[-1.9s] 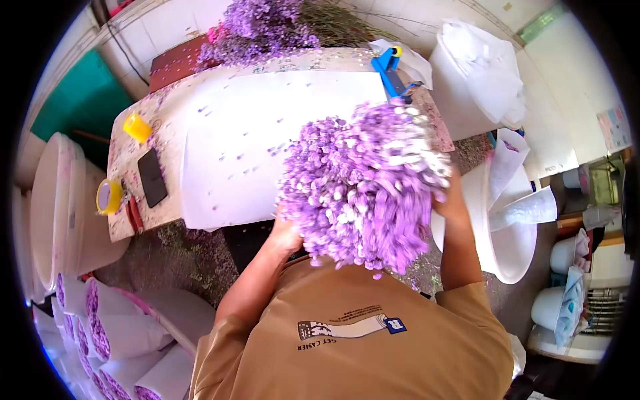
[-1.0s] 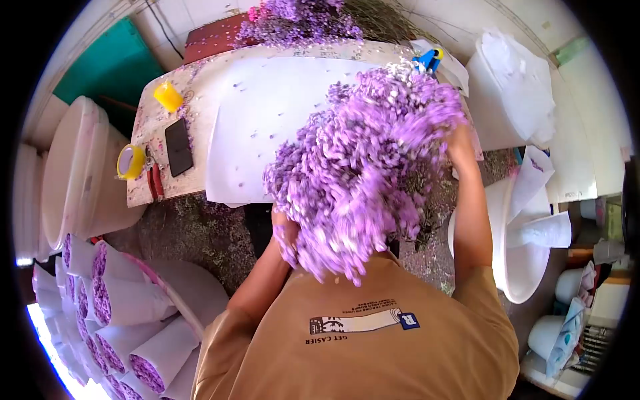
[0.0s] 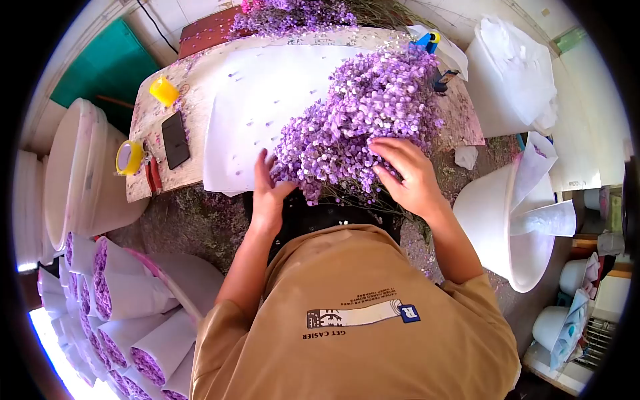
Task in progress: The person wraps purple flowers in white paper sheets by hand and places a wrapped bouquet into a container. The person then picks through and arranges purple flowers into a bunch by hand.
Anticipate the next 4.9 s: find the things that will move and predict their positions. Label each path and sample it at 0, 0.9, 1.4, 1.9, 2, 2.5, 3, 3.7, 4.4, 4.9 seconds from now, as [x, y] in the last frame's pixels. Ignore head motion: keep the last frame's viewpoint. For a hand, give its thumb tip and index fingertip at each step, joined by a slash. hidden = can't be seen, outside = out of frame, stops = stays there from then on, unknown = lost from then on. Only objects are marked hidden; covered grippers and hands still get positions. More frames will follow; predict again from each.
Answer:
bunch of purple and white baby's breath flowers: [362, 125] [369, 120] [380, 118] [383, 117] [384, 117] [392, 116] [399, 116] [399, 116] [401, 120] [393, 120]
left hand: [294, 183]/[269, 150] [341, 131]/[335, 117] [332, 121]/[337, 117] [326, 116]/[332, 116] [341, 125]/[343, 123] [341, 104]/[344, 108] [366, 131]/[360, 128] [373, 120]/[364, 112] [343, 102]/[347, 107] [362, 114]/[352, 114]
right hand: [381, 165]/[378, 146] [378, 143]/[380, 133] [375, 136]/[381, 128] [372, 140]/[375, 133] [371, 140]/[374, 134] [373, 142]/[376, 134] [374, 143]/[378, 137] [371, 153]/[377, 150] [398, 129]/[405, 118] [389, 133]/[394, 123]

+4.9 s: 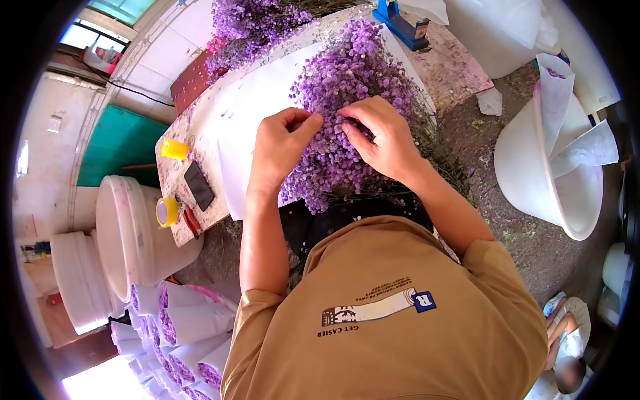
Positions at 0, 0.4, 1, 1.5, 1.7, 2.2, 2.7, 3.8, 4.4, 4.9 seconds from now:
bunch of purple and white baby's breath flowers: [350, 110] [351, 109] [350, 113] [339, 111] [334, 114] [329, 115] [326, 120] [366, 99] [370, 99] [370, 121]
left hand: [317, 118]/[313, 121] [316, 124]/[310, 126] [282, 125]/[286, 120] [304, 122]/[302, 121] [273, 90]/[281, 92] [252, 85]/[259, 88] [292, 115]/[292, 110] [321, 143]/[315, 141] [310, 142]/[306, 139] [234, 120]/[235, 125]
right hand: [349, 125]/[348, 114] [346, 129]/[345, 118] [345, 131]/[343, 121] [342, 133]/[338, 124] [342, 135]/[338, 126] [340, 134]/[335, 125] [331, 155]/[326, 146] [330, 182]/[336, 173] [330, 192]/[324, 178] [352, 184]/[349, 171]

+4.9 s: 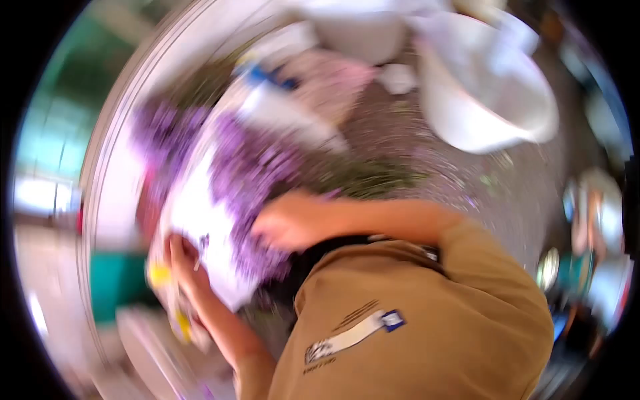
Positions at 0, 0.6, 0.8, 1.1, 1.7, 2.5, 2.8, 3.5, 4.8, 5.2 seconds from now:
bunch of purple and white baby's breath flowers: [258, 190] [262, 206] [266, 221] [294, 208] [311, 206] [314, 205] stops
left hand: [177, 239]/[180, 242] [286, 271]/[275, 259] [283, 261]/[269, 243] [311, 265]/[291, 239] [288, 248]/[282, 242] [266, 250]/[269, 246] [283, 233]/[280, 226] [260, 229]/[261, 228] [266, 226]/[268, 226] [256, 236]/[260, 231]
right hand: [271, 244]/[265, 235] [247, 145]/[255, 149] [265, 186]/[263, 170] [312, 172]/[304, 145] [325, 180]/[321, 158] [328, 178]/[322, 155] [330, 177]/[324, 158] stops

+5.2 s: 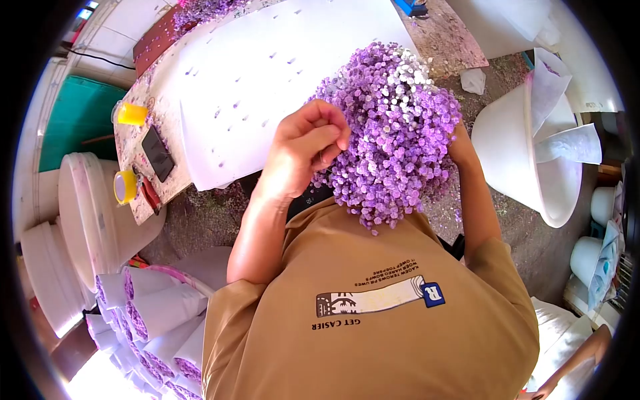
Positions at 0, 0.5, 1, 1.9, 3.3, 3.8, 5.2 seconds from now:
left hand: [334, 126]/[342, 123] [340, 124]/[341, 118] [363, 145]/[363, 141] [363, 163]/[359, 159] [338, 178]/[337, 169] [316, 148]/[316, 146] [311, 146]/[314, 136]
right hand: [425, 123]/[426, 100] [428, 121]/[427, 100] [428, 118]/[424, 100] [427, 118]/[423, 100] [431, 122]/[427, 97] [431, 118]/[425, 96] [430, 110]/[425, 96]

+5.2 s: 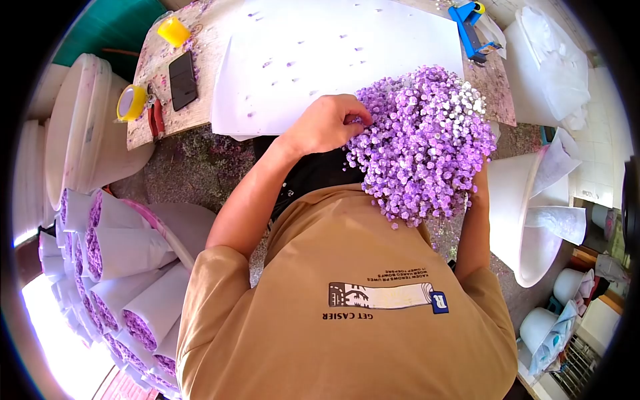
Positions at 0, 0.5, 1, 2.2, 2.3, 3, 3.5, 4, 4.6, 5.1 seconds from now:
left hand: [363, 129]/[369, 121] [357, 137]/[368, 127] [325, 130]/[328, 135] [369, 170]/[370, 164] [362, 170]/[365, 171] [372, 183]/[374, 181] [401, 171]/[402, 175] [407, 169]/[411, 163] [431, 152]/[437, 143] [417, 127]/[425, 131]

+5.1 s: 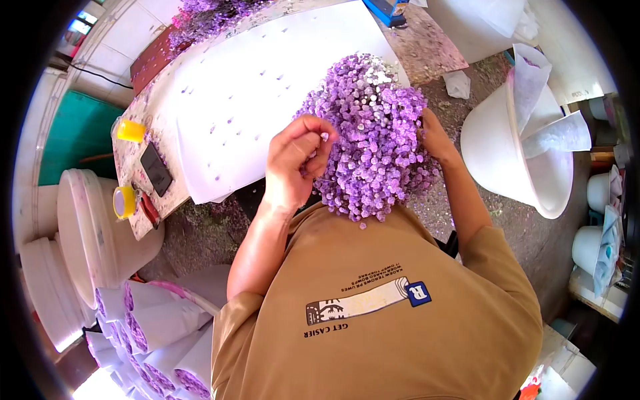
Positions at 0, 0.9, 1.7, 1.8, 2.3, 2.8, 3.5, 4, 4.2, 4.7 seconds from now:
left hand: [323, 136]/[334, 135] [327, 112]/[329, 102] [329, 112]/[323, 110] [322, 110]/[320, 110] [342, 100]/[339, 94] [332, 92]/[335, 92] [342, 94]/[341, 91] [359, 105]/[356, 98] [348, 114]/[348, 109] [318, 189]/[307, 170]
right hand: [409, 129]/[400, 100] [408, 129]/[399, 102] [406, 127]/[400, 102] [406, 126]/[400, 101] [406, 129]/[401, 102] [410, 130]/[402, 102] [409, 128]/[403, 102] [409, 131]/[401, 101] [408, 132]/[401, 100] [417, 145]/[412, 110]

